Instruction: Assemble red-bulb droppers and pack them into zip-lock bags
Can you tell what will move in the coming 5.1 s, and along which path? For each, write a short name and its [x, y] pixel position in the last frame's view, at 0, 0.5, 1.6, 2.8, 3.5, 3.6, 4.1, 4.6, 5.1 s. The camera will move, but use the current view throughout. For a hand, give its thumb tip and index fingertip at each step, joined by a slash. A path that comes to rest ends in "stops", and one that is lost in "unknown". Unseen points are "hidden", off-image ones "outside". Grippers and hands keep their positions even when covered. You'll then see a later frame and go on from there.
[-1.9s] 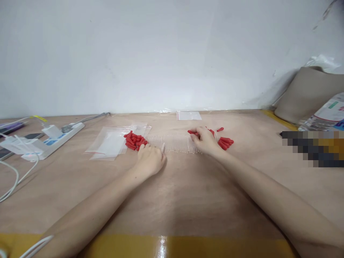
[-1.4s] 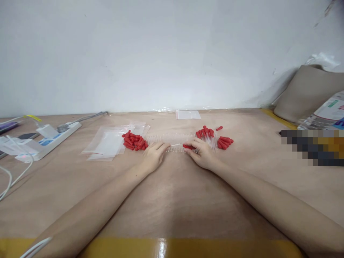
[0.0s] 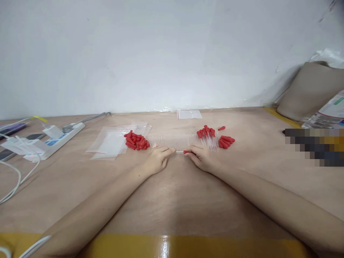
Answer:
red rubber bulb: [188, 152] [189, 151] [186, 154] [204, 123] hidden hidden hidden hidden hidden
clear glass dropper tube: [178, 152] [178, 151] [177, 154] [205, 137] hidden hidden hidden hidden hidden
red rubber bulb: [221, 128] [221, 128] [221, 128] hidden [224, 129] [224, 128] [199, 126] [187, 149] [186, 150]
clear glass dropper tube: hidden hidden hidden hidden hidden hidden [165, 142] [172, 142] [177, 150]
left hand: [165, 154]/[175, 151] [171, 153]/[175, 150] [171, 154]/[176, 154] [169, 149]/[170, 141] [161, 147]/[160, 144] [162, 145]/[160, 143] [164, 139]/[160, 139] [168, 144]/[170, 144] [172, 154]/[176, 151]
right hand: [187, 153]/[184, 154] [186, 153]/[185, 153] [182, 157]/[181, 158] [197, 130]/[202, 126] [222, 132]/[221, 129] [221, 132]/[222, 130] [198, 128]/[199, 128] [187, 151]/[182, 150] [184, 153]/[182, 152]

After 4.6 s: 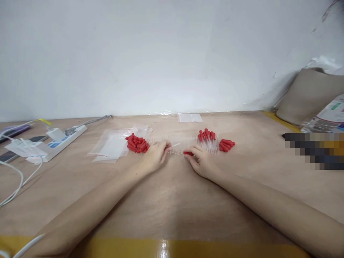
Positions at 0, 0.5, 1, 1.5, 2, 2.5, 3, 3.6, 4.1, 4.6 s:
red rubber bulb: [188, 153] [187, 154] [186, 154] [186, 159] [186, 159] [185, 158] [219, 125] [212, 133] stops
clear glass dropper tube: [173, 145] [178, 154] [177, 155] [177, 159] [177, 159] [177, 158] [217, 140] hidden hidden hidden
left hand: [169, 148]/[171, 147] [173, 157]/[177, 154] [173, 157]/[175, 156] [172, 159]/[175, 158] [175, 160]/[178, 160] [175, 160]/[178, 159] [170, 153]/[173, 146] [170, 154]/[173, 150] [166, 150]/[165, 151] [166, 150]/[165, 152]
right hand: [188, 155]/[183, 153] [184, 156]/[182, 155] [185, 157]/[182, 155] [185, 161]/[183, 161] [183, 161]/[182, 161] [182, 160]/[179, 160] [212, 117]/[212, 121] [214, 128]/[216, 129] [224, 141]/[227, 141] [224, 134]/[223, 137]

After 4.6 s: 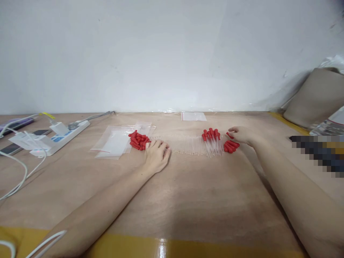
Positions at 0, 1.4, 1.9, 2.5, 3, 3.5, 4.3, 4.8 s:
red rubber bulb: [230, 135] [224, 128] [193, 140] [189, 154] [187, 155] [188, 160] [186, 159] [184, 158]
clear glass dropper tube: hidden hidden [170, 143] [174, 150] [178, 155] stops
left hand: [170, 148]/[168, 150] [168, 146]/[165, 144] [171, 138]/[163, 138] [170, 154]/[171, 153] [174, 156]/[175, 156] [171, 160]/[178, 161] [177, 161]/[181, 160] [177, 159]/[181, 158]
right hand: [230, 134]/[227, 137] [222, 128]/[220, 128] [191, 141]/[187, 137] [188, 157]/[183, 154] [187, 158]/[182, 156] [187, 162]/[183, 161] [184, 162]/[180, 160] [185, 162]/[178, 159]

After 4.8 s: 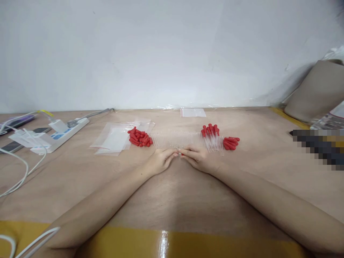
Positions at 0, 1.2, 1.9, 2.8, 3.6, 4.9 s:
red rubber bulb: [183, 153] [211, 127] hidden hidden hidden hidden
clear glass dropper tube: [177, 153] [211, 140] hidden hidden hidden hidden
red rubber bulb: hidden hidden [233, 139] [234, 133] [185, 149] [187, 156]
clear glass dropper tube: hidden hidden hidden [166, 138] [177, 149] [178, 156]
left hand: [176, 155]/[180, 154] [161, 143]/[158, 139] [166, 134]/[160, 136] [168, 132]/[170, 132] [172, 151]/[174, 149] [175, 156]/[179, 155]
right hand: [183, 157]/[176, 154] [208, 121]/[214, 120] [229, 138]/[234, 139] [230, 132]/[232, 134] [186, 152]/[181, 150] [183, 159]/[182, 158]

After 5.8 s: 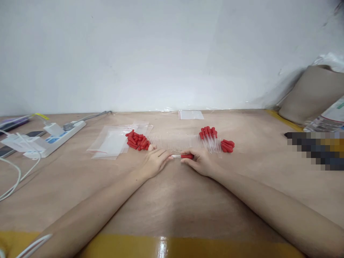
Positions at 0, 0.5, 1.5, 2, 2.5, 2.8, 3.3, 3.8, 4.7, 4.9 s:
red rubber bulb: [187, 156] [185, 158] [201, 133] [210, 132] hidden hidden hidden hidden hidden hidden
clear glass dropper tube: [175, 156] [175, 158] [190, 143] hidden hidden hidden hidden hidden hidden hidden
red rubber bulb: hidden hidden hidden hidden [227, 143] [228, 143] [233, 134] [188, 148] [185, 153] [185, 155]
clear glass dropper tube: hidden hidden hidden hidden hidden hidden [166, 134] [172, 149] [177, 153] [177, 154]
left hand: [172, 157]/[170, 157] [172, 158]/[171, 161] [166, 152]/[168, 143] [158, 147]/[155, 143] [155, 144]/[152, 143] [162, 139]/[157, 140] [165, 133]/[163, 135] [168, 151]/[170, 149] [170, 156]/[176, 153] [169, 156]/[176, 154]
right hand: [182, 160]/[181, 157] [182, 161]/[180, 161] [198, 133]/[195, 125] [208, 126]/[209, 123] [222, 141]/[227, 140] [223, 142]/[228, 141] [227, 132]/[232, 134] [187, 150]/[183, 149] [183, 156]/[179, 156] [183, 156]/[180, 157]

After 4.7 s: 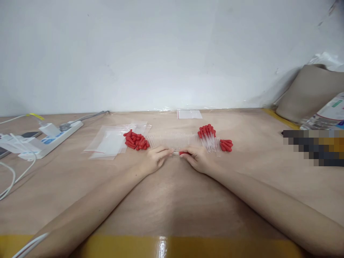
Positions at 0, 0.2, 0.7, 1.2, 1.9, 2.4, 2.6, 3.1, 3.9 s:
red rubber bulb: [183, 153] [183, 154] [184, 152] [186, 156] [185, 157] [183, 156] [187, 152] [202, 120] [195, 134]
clear glass dropper tube: [175, 153] [176, 154] [175, 152] [175, 156] [176, 157] [175, 156] [176, 154] [202, 133] [200, 144]
left hand: [169, 155]/[174, 152] [168, 155]/[175, 153] [170, 155]/[175, 150] [171, 156]/[172, 156] [171, 158]/[173, 159] [173, 156]/[169, 164] [171, 154]/[173, 156] [163, 146]/[164, 145] [163, 138]/[157, 140]
right hand: [182, 155]/[178, 155] [182, 156]/[179, 157] [182, 154]/[181, 155] [183, 160]/[181, 160] [183, 159]/[179, 158] [182, 158]/[177, 156] [182, 158]/[182, 151] [194, 119]/[199, 121] [225, 136]/[231, 138]

